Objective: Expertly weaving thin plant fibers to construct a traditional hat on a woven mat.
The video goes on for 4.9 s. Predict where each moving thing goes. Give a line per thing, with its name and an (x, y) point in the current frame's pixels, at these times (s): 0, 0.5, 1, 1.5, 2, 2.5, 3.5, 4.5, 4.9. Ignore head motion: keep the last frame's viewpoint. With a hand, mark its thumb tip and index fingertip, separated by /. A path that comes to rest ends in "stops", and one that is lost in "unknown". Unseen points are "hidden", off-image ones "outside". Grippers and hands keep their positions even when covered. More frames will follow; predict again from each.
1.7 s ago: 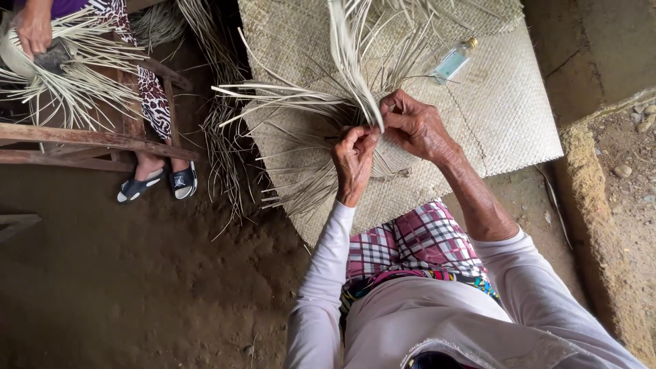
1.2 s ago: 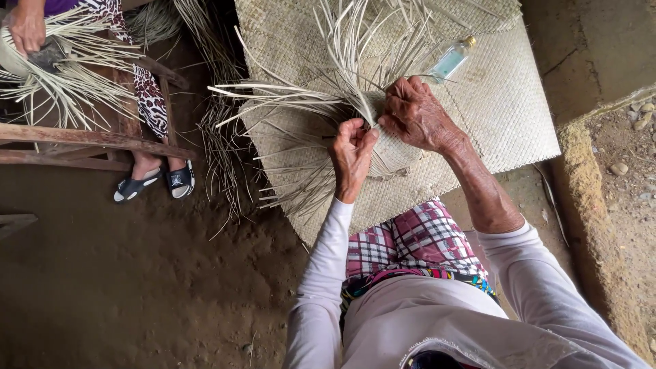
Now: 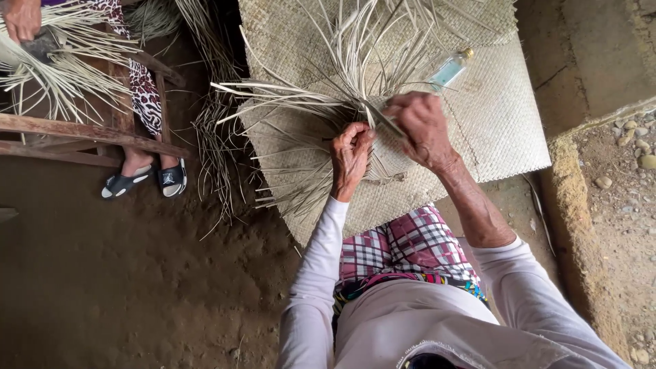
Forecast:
left hand: (373, 133)/(371, 133) (373, 133)/(373, 133) (377, 136)/(365, 126) (372, 127)/(367, 121) (373, 130)/(372, 125) (373, 125)/(365, 120) (373, 122)/(367, 119) (372, 117)/(365, 118) (370, 116)/(369, 115)
right hand: (385, 125)/(389, 116) (379, 123)/(379, 126) (372, 123)/(377, 116) (372, 120)/(372, 114) (376, 123)/(376, 123) (373, 113)/(382, 110) (376, 109)/(384, 107) (373, 107)/(380, 104) (376, 108)/(374, 104)

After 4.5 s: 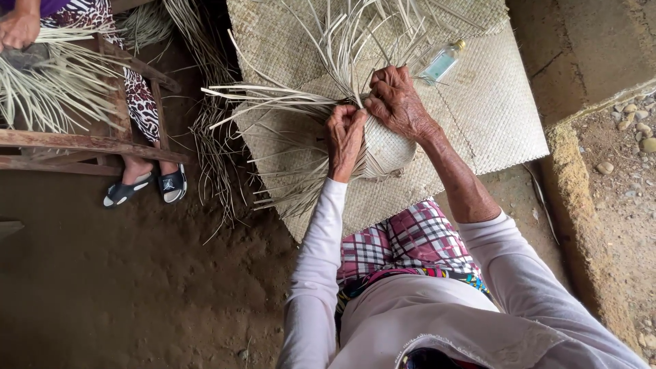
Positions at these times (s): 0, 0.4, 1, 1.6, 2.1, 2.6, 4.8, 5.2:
partly woven straw hat: (377, 131) (376, 131) (376, 130) (377, 131) (378, 132) (377, 131) (379, 111) (397, 32)
left hand: (364, 113)/(358, 115) (363, 112)/(362, 111) (362, 111)/(364, 107) (362, 109)/(358, 110) (361, 110)/(363, 108) (361, 108)/(362, 108) (364, 84)/(369, 66) unknown
right hand: (364, 103)/(372, 100) (367, 103)/(365, 100) (370, 104)/(367, 111) (364, 97)/(371, 95) (384, 97)/(392, 101) (374, 96)/(367, 92) (409, 109)/(408, 89) (466, 34)/(445, 2)

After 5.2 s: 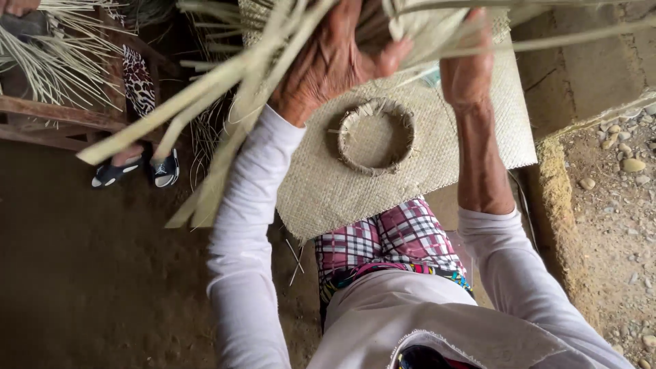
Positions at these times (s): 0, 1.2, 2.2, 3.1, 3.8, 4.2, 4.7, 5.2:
partly woven straw hat: (405, 21) (377, 123) (367, 125) (378, 125) stops
right hand: (473, 27)/outside (356, 173)/(384, 140) (376, 129)/(371, 115) (376, 155)/(376, 154) (378, 146)/(383, 134) (375, 147)/(385, 139) (372, 149)/(375, 147) (375, 144)/(383, 133)

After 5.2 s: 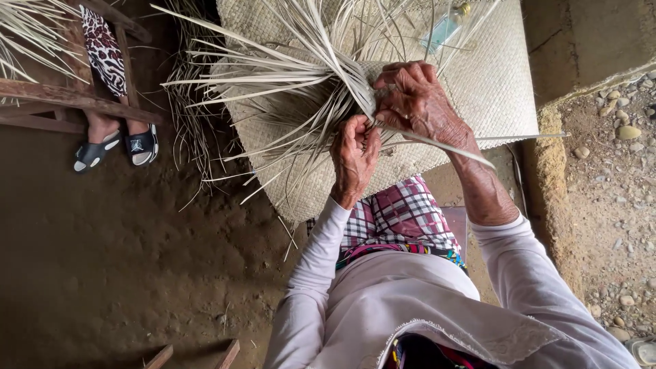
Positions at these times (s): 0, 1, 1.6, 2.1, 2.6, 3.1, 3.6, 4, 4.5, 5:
left hand: (379, 131)/(364, 117) (376, 131)/(368, 115) (372, 119)/(369, 112) (374, 125)/(368, 114) (376, 115)/(368, 110) (374, 111)/(375, 113) (376, 113)/(367, 106) (376, 112)/(374, 106) (374, 109)/(365, 104) (375, 105)/(373, 101)
right hand: (372, 120)/(381, 107) (372, 116)/(379, 105) (376, 116)/(381, 103) (373, 116)/(371, 102) (373, 111)/(380, 98) (370, 113)/(370, 108) (376, 97)/(389, 90) (374, 98)/(381, 98) (374, 95)/(384, 85) (376, 96)/(379, 95)

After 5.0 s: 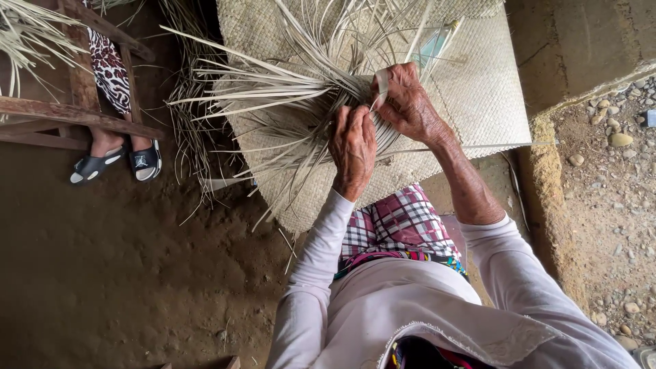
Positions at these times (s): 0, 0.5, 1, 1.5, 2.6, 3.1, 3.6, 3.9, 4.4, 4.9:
left hand: (371, 114)/(369, 110) (373, 117)/(364, 112) (367, 109)/(362, 107) (368, 111)/(367, 106) (366, 107)/(365, 103) (370, 103)/(361, 103) (367, 103)/(368, 98) (367, 103)/(363, 99) (368, 98)/(360, 101) (366, 99)/(366, 87)
right hand: (372, 105)/(375, 104) (370, 106)/(375, 100) (374, 99)/(373, 94) (370, 102)/(368, 96) (367, 97)/(358, 91) (371, 94)/(378, 91) (374, 97)/(374, 94) (367, 95)/(360, 91) (368, 91)/(377, 87) (367, 89)/(371, 84)

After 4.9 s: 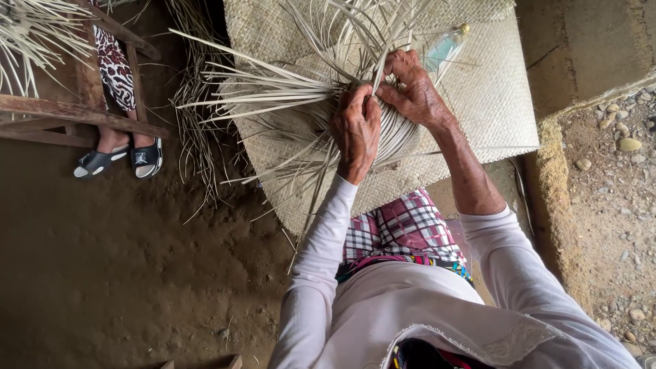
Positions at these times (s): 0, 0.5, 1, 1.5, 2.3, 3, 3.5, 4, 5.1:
partly woven straw hat: (380, 117) (381, 117) (381, 116) (380, 114) (382, 120) (387, 99) (389, 88) (371, 117) (370, 121)
left hand: (372, 101)/(372, 90) (371, 100)/(371, 98) (373, 103)/(362, 95) (369, 92)/(361, 95) (364, 93)/(344, 122) (392, 80)/(381, 64) (385, 135)/(382, 95) (377, 150)/(366, 117) (384, 147)/(370, 113)
right hand: (373, 92)/(376, 87) (367, 89)/(360, 80) (369, 90)/(372, 84) (367, 79)/(375, 69) (416, 142)/(422, 121) (423, 91)/(430, 77) (424, 121)/(445, 77) (451, 127)/(477, 91) (295, 70)/(304, 24)

